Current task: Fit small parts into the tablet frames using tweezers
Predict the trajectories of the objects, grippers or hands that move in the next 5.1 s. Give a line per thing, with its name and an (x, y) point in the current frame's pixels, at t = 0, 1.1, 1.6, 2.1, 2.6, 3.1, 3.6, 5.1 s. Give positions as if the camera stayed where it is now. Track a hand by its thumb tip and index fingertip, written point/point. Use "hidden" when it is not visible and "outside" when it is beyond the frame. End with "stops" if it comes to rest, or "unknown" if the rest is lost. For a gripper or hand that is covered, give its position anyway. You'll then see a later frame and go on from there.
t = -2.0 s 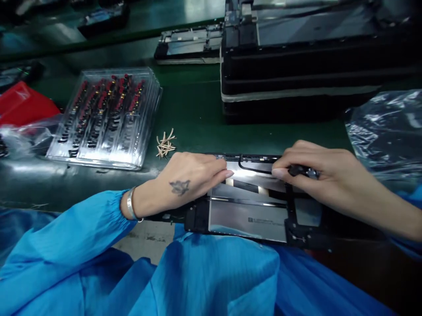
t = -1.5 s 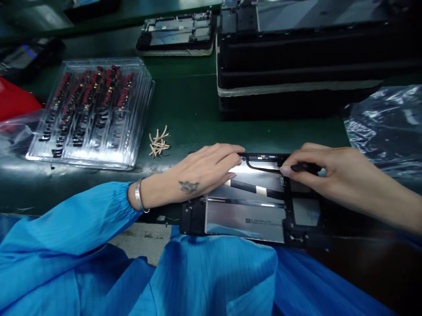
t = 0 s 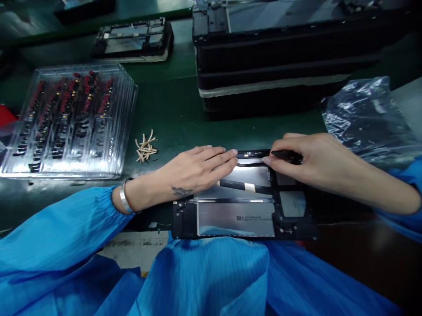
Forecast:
black tweezers: (287, 156) (280, 160) (280, 157) (272, 187) (258, 239) hidden outside (269, 218)
black tablet frame with screen: (242, 195) (242, 195) (242, 195) (239, 193) (239, 208) hidden (358, 135) (244, 199)
left hand: (222, 171)/(235, 162) (224, 172)/(238, 162) (239, 168)/(251, 161) (242, 149)/(240, 153) (244, 149)/(245, 146) (259, 118)/(244, 116) unknown

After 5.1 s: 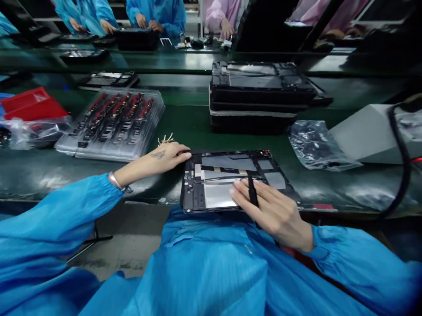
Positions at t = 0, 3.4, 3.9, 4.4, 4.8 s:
black tweezers: (253, 191) hidden (388, 14) outside (388, 165)
black tablet frame with screen: hidden hidden hidden (200, 170) (210, 181)

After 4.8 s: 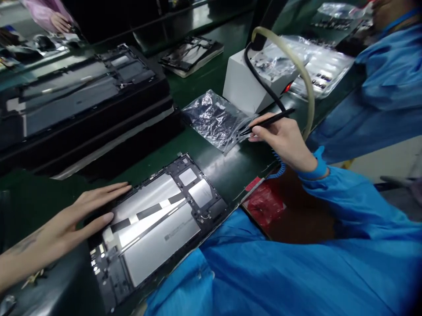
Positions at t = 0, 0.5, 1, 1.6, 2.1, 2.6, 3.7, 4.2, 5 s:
black tweezers: (269, 121) (263, 128) (312, 133) outside outside hidden (139, 176) (138, 180) hidden
black tablet frame with screen: (155, 226) (165, 233) stops
left hand: (112, 215)/(126, 189) (105, 206)/(125, 191) (232, 155)/(241, 148) (349, 162)/(346, 156) outside (127, 201)/(135, 190) (122, 217)/(139, 201) (124, 215)/(138, 201) (33, 212)/(53, 205)
right hand: (251, 129)/(249, 128) (247, 134)/(245, 132) (282, 137)/(278, 134) outside outside unknown

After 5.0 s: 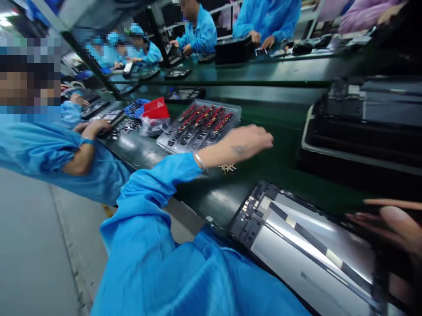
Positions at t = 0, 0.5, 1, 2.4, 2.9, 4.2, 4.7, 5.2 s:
black tweezers: hidden hidden (356, 201) (338, 197) (350, 192) hidden hidden outside
black flex cable with camera module: hidden hidden hidden (310, 202) (304, 181) (317, 213) (313, 213) (310, 212)
left hand: (266, 144)/(263, 147) (215, 118)/(216, 116) (241, 123)/(246, 123) (226, 156)/(230, 161) (330, 180)/(313, 192) (300, 187)/(296, 193) (208, 223)/(212, 224) (233, 226)/(238, 218)

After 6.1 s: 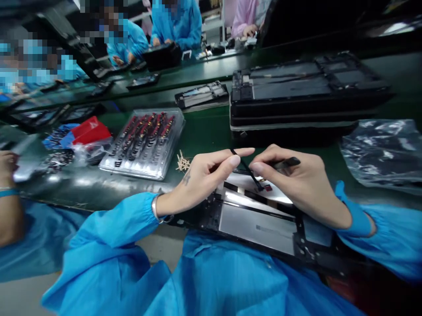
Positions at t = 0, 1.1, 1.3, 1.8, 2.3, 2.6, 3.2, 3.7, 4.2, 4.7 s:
black tweezers: (284, 164) (314, 184) (314, 187) (315, 188) (314, 186) (319, 184) (315, 187) (310, 186) (304, 185) (309, 263)
black tablet frame with screen: (264, 215) (264, 215) (264, 215) (264, 215) (264, 215) (264, 215) (264, 215) (264, 215) (264, 215) (259, 208)
black flex cable with camera module: (251, 174) (276, 181) (276, 184) (275, 185) (276, 186) (278, 184) (278, 185) (276, 185) (279, 184) (281, 183)
left hand: (244, 162)/(253, 154) (244, 181)/(246, 185) (244, 180)/(248, 179) (249, 186)/(255, 181) (248, 186)/(255, 183) (250, 185)/(259, 181) (249, 183)/(264, 180) (250, 184)/(264, 180) (257, 185)/(274, 181) (268, 169)/(280, 169)
right hand: (251, 165)/(254, 171) (295, 184)/(298, 189) (296, 185)/(296, 191) (297, 187)/(296, 193) (297, 186)/(297, 193) (296, 184)/(299, 190) (297, 187)/(299, 193) (297, 186)/(298, 192) (293, 185)/(298, 190) (363, 262)/(277, 242)

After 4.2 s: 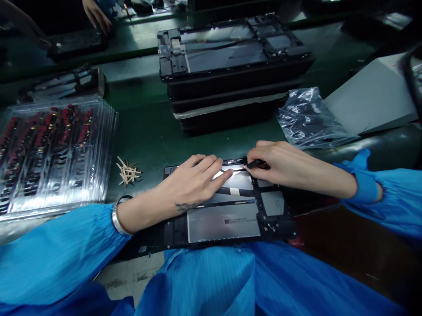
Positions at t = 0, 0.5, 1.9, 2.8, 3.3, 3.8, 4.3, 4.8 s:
black tweezers: (257, 164) (276, 270) outside (318, 176) (307, 178) outside (307, 249) (246, 213)
black tablet frame with screen: (228, 203) (224, 200) hidden (256, 165) (250, 163) (325, 122) (228, 229) (222, 201)
black flex cable with camera module: (237, 169) (239, 168) hidden hidden hidden hidden (227, 162) (226, 161)
left hand: (217, 178)/(232, 168) (225, 157)/(236, 153) unknown
right hand: (249, 166)/(253, 170) (322, 260)/(243, 249) (358, 173)/(376, 158) (280, 160)/(273, 146) (274, 167)/(269, 151) (336, 157)/(336, 135) (260, 243)/(232, 261) (235, 230)/(217, 222)

